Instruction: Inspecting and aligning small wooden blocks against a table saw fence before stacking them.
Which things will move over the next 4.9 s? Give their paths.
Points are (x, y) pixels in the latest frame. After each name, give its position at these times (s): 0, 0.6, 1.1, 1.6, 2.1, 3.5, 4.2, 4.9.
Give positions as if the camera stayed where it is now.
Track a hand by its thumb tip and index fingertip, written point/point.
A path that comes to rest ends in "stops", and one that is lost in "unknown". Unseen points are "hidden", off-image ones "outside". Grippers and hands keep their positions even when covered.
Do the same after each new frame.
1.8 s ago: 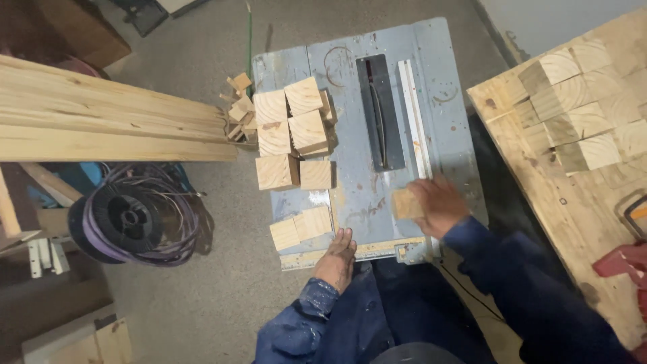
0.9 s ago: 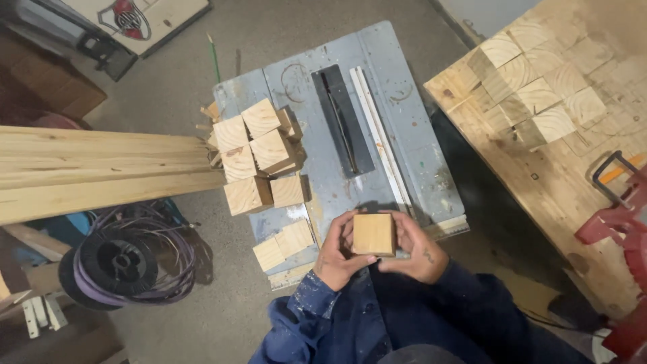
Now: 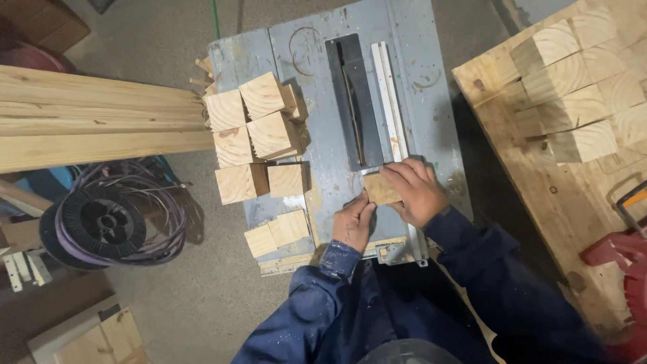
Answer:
small wooden block: (382, 188) (376, 177) (375, 169) (373, 161) (371, 151) (367, 123) (374, 149) (386, 207)
thin square wood slice: hidden hidden hidden hidden hidden hidden (344, 154) (347, 207)
left hand: (378, 204)/(372, 190) (372, 192)/(367, 180) (360, 211)/(359, 195) (354, 236)/(355, 221) (355, 238)/(355, 221) (356, 240)/(354, 221) (353, 227)/(355, 216) (348, 218)/(346, 207)
right hand: (386, 206)/(382, 172) (380, 190)/(378, 170) (382, 180)/(378, 163) (387, 168)/(378, 156) (383, 158)/(376, 146) (376, 135)/(369, 115) (381, 162)/(378, 150) (388, 225)/(393, 185)

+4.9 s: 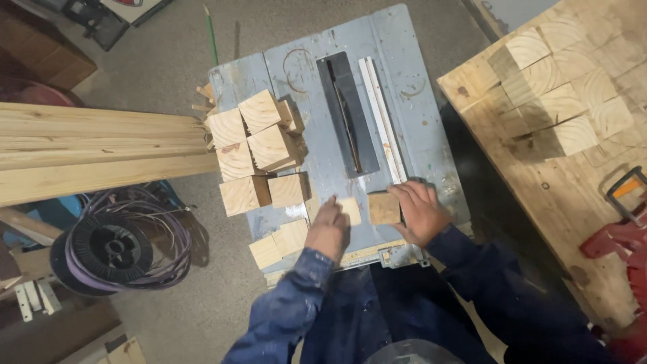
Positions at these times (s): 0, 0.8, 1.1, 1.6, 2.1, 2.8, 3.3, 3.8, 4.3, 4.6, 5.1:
small wooden block: (384, 208) (378, 188) (376, 183) (374, 176) (371, 169) (366, 153) (361, 135) (364, 143) (375, 183) (377, 214) (379, 202)
thin square wood slice: (347, 211) (299, 231) stops
left hand: (348, 222)/(346, 213) (304, 248)/(299, 233) (302, 248)/(299, 234) (301, 244)/(299, 233) (300, 245)/(298, 234) (302, 242)/(299, 233) (300, 241)/(300, 239) (302, 244)/(300, 236) stops
right hand: (387, 226)/(389, 186) (389, 198)/(380, 181) (385, 195)/(382, 180) (381, 186)/(378, 174) (379, 177)/(375, 165) (373, 165)/(368, 147) (366, 148)/(365, 132) (369, 154)/(369, 138) (381, 196)/(381, 181) (382, 234)/(376, 210) (385, 217)/(371, 190)

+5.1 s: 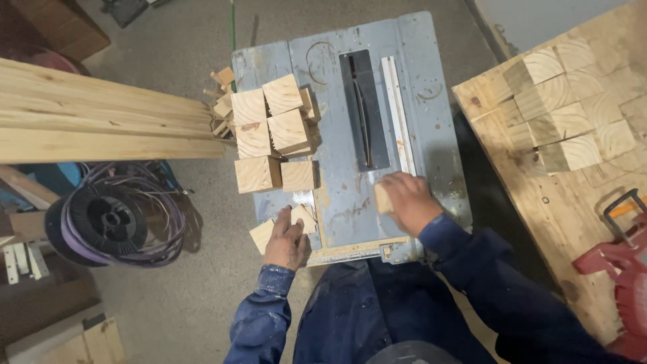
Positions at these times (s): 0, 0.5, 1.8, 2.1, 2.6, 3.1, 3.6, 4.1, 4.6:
small wooden block: (386, 197) (384, 182) (378, 150) (377, 141) (376, 124) (387, 174) (374, 211) (386, 180) (384, 175)
right hand: (390, 213)/(380, 184) (390, 193)/(385, 169) (383, 164)/(380, 142) (381, 153)/(378, 131) (377, 139)/(374, 114) (391, 191)/(387, 163) (382, 233)/(363, 201) (388, 194)/(387, 166) (387, 187)/(385, 163)

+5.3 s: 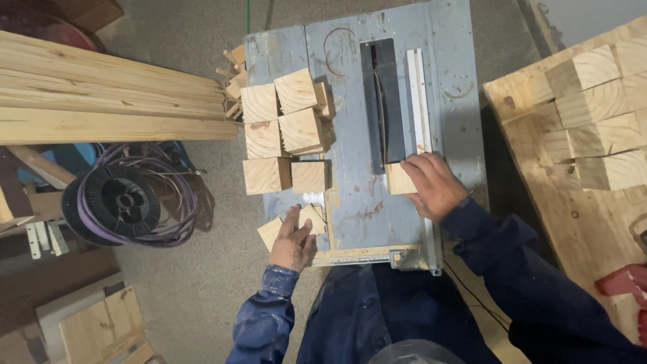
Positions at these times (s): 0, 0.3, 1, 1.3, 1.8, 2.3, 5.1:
small wooden block: (401, 178) (401, 174) (397, 152) (396, 141) (395, 127) (395, 110) outside
right hand: (401, 193)/(404, 164) (399, 193)/(402, 161) (398, 174)/(400, 143) (395, 165)/(399, 133) (393, 152)/(398, 120) (398, 133)/(399, 102) (641, 25)/(625, 56)

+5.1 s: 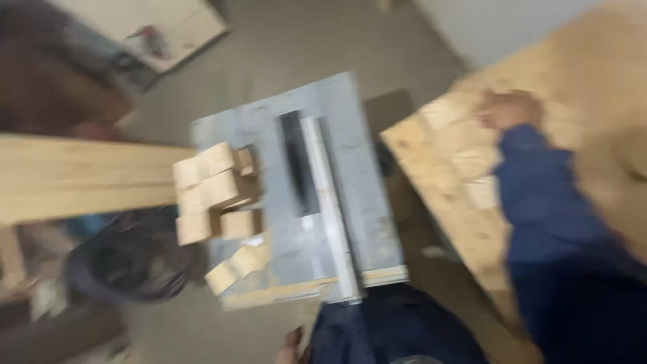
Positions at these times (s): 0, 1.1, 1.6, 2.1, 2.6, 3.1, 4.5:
small wooden block: (492, 107) (472, 94) stops
small wooden block: (194, 227) (188, 251) (249, 299) (300, 261) (316, 230) (313, 228) (310, 223)
right hand: (466, 83)/(474, 103) (327, 283)/(332, 267) (242, 337)/(260, 277) (289, 282)/(305, 244) (321, 245)/(309, 215) (308, 240)/(304, 219) (306, 235)/(303, 218)

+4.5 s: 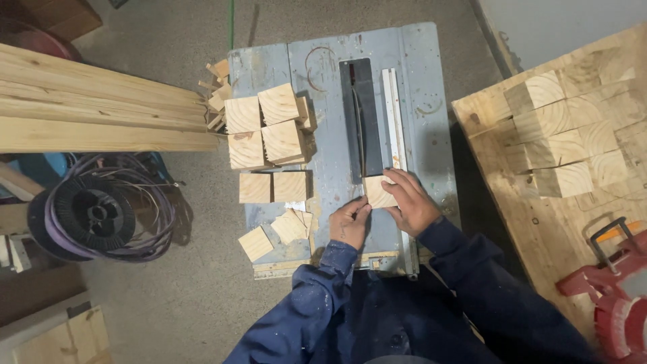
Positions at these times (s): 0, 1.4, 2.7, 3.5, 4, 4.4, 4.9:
small wooden block: (380, 191) (378, 190) (375, 164) (374, 151) (373, 141) (372, 130) (374, 154)
left hand: (368, 205)/(366, 201) (366, 222)/(363, 212) (341, 257)/(350, 249) (344, 257)/(351, 248) (340, 258)/(350, 252) (326, 305)/(329, 292) (292, 363)/(290, 357)
right hand: (381, 205)/(382, 184) (380, 203)/(380, 181) (386, 173)/(379, 159) (385, 162)/(378, 146) (389, 157)/(377, 137) (382, 143)/(376, 126) (375, 172)/(375, 150)

